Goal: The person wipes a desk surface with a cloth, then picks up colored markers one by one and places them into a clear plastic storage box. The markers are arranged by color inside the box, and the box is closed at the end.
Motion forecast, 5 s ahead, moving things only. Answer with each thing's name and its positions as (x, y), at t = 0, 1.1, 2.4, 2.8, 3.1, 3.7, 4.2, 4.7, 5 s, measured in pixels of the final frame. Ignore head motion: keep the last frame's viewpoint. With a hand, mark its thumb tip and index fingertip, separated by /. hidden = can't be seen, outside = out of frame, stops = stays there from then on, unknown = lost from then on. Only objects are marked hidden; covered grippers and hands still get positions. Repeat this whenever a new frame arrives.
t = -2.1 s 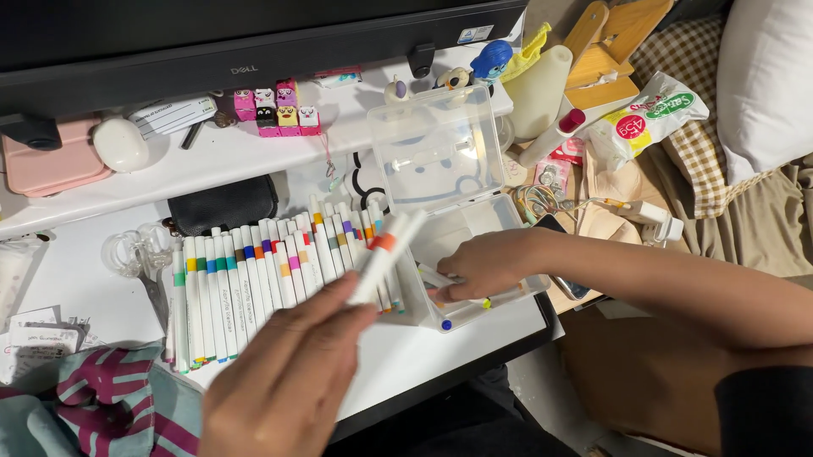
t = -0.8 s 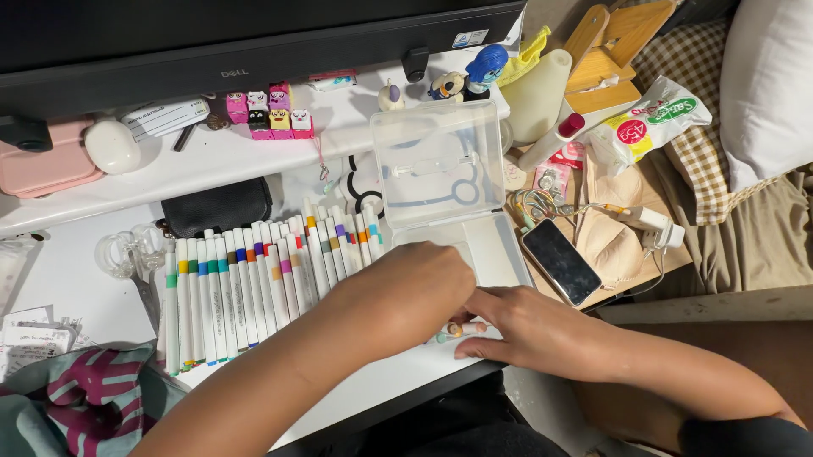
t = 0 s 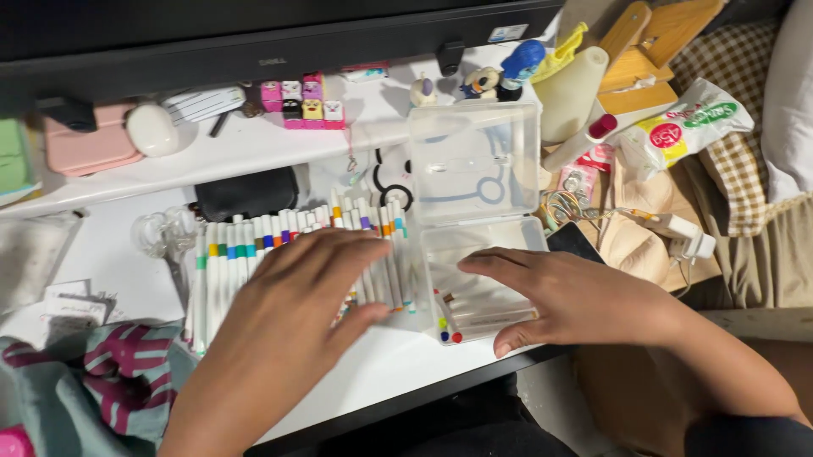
clear plastic storage box with hinged lid: (480, 228) (480, 228) (480, 228) (480, 228) (480, 228) (480, 228) (480, 228) (511, 232) (507, 240)
bunch of white markers with yellow, green and blue bands: (216, 282) (211, 257) (470, 261) (462, 251) (449, 236) hidden hidden (526, 284) (526, 284)
left hand: (386, 316)/(376, 246) (244, 286)/(182, 244) (405, 271)/(434, 221) (380, 272)/(424, 203) (441, 266)/(455, 225) (500, 289)/(504, 276) (510, 288)/(511, 271) (454, 251)/(458, 243) (444, 242)/(428, 234)
right hand: (498, 356)/(461, 259) (340, 423)/(309, 364) (469, 294)/(464, 273) (458, 288)/(450, 274) (486, 339)/(465, 300) (542, 360)/(509, 323) (599, 294)/(584, 273) (595, 277)/(578, 248) (592, 235)/(585, 200)

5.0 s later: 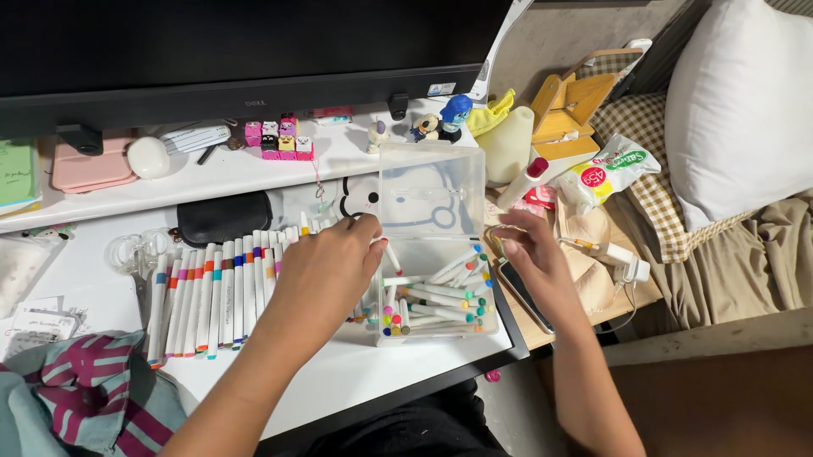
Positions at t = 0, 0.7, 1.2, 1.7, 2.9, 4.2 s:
clear plastic storage box with hinged lid: (433, 244) (471, 243) (442, 234) (469, 179) (428, 201) (435, 206)
white marker with neon yellow band: hidden hidden hidden (394, 225) (358, 368) hidden
left hand: (383, 246)/(371, 241) (409, 256)/(409, 239) (445, 270)/(454, 249) (443, 217)/(439, 211) (336, 406)/(341, 369) (398, 326)/(409, 302)
right hand: (507, 245)/(503, 220) (515, 243)/(519, 228) (482, 237)/(493, 222) (509, 193)/(500, 185) (471, 203)/(464, 209) (480, 213)/(473, 216)

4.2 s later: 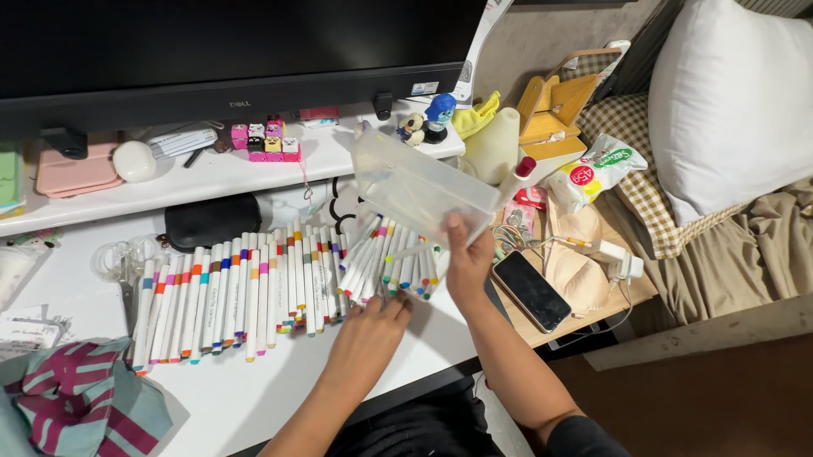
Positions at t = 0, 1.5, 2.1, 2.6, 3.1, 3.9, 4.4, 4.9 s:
clear plastic storage box with hinged lid: (417, 206) (426, 192) (428, 190) (424, 191) (422, 192) (428, 190) (431, 187) (446, 180)
left hand: (387, 329)/(398, 305) (413, 265)/(420, 253) (419, 263)/(419, 257) (408, 260)/(428, 229) (410, 279)/(404, 218) (400, 228)/(404, 220) (420, 262)/(429, 246) (420, 214)/(430, 194)
right hand: (461, 211)/(455, 215) (460, 203)/(455, 207) (460, 204)/(454, 205) (455, 204)/(450, 208) (454, 203)/(449, 207) (461, 202)/(454, 205) (461, 198)/(455, 207) (478, 192)/(470, 201)

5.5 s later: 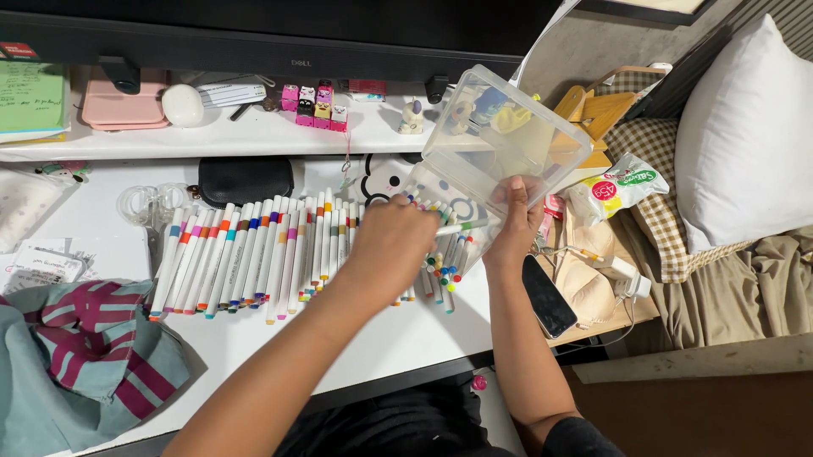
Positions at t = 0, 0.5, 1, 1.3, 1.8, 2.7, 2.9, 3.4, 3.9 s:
white marker with light green band: (445, 231) (419, 257) hidden hidden hidden hidden hidden hidden hidden
left hand: (429, 245)/(423, 235) (417, 262)/(416, 274) (453, 228)/(453, 214) (370, 220)/(367, 211) (458, 247)/(415, 190) (444, 315)/(434, 286) (428, 302)/(412, 280) (396, 262)/(384, 244) (385, 264)/(381, 258)

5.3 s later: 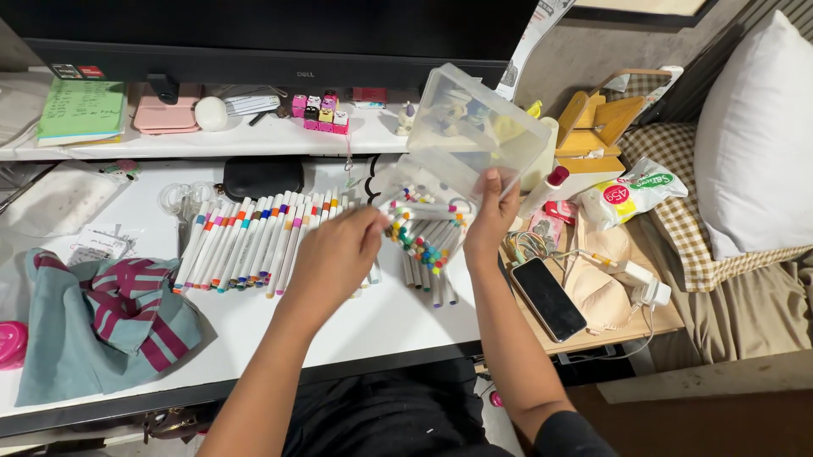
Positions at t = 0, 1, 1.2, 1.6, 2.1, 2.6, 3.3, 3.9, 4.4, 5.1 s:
clear plastic storage box with hinged lid: (460, 165) (458, 168) (460, 167) (497, 176) (515, 191) (486, 189) (470, 178) (468, 177) (469, 174) (487, 162)
bunch of white markers with ochre and red bands: hidden (326, 233) (326, 233) (329, 233) (339, 226) (347, 203) hidden hidden hidden hidden
left hand: (380, 232)/(384, 229) (388, 266)/(366, 233) (375, 259)/(361, 226) (352, 249)/(355, 204) (352, 249)/(351, 205) (352, 241)/(328, 203) (432, 218)/(433, 204) (444, 219)/(442, 214) (436, 241)/(431, 195) (429, 293)/(418, 271)
right hand: (487, 174)/(479, 181) (494, 174)/(484, 183) (497, 175)/(486, 184) (534, 200)/(522, 199) (547, 218)/(538, 213) (525, 211)/(512, 208) (503, 200)/(495, 197) (499, 197)/(490, 195) (498, 196)/(487, 196) (523, 183)/(513, 183)

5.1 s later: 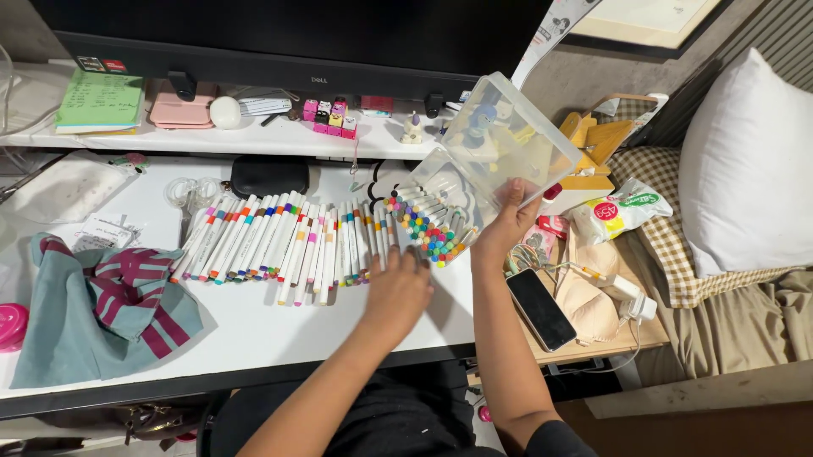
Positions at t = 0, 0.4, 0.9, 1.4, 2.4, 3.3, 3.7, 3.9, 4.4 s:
clear plastic storage box with hinged lid: (488, 165) (472, 166) (468, 167) (465, 168) (468, 168) (474, 168) stops
bunch of white markers with gray and brown bands: (371, 236) (350, 231) (346, 227) (356, 218) (448, 219) hidden hidden hidden hidden
white marker with purple band: hidden hidden hidden hidden hidden (374, 322) (369, 283) (356, 297) (376, 284)
left hand: (429, 290)/(419, 268) (390, 255)/(382, 231) (360, 245)/(350, 203) (348, 238)/(346, 215) (425, 209)/(435, 192) (365, 337)/(352, 328) (369, 292)/(356, 273) (453, 299)/(446, 275) (390, 325)/(394, 315)
right hand: (521, 185)/(512, 185) (508, 180)/(500, 182) (502, 179)/(492, 186) (504, 179)/(496, 185) (500, 180)/(493, 190) (515, 172)/(506, 173) (515, 168)/(505, 176) stops

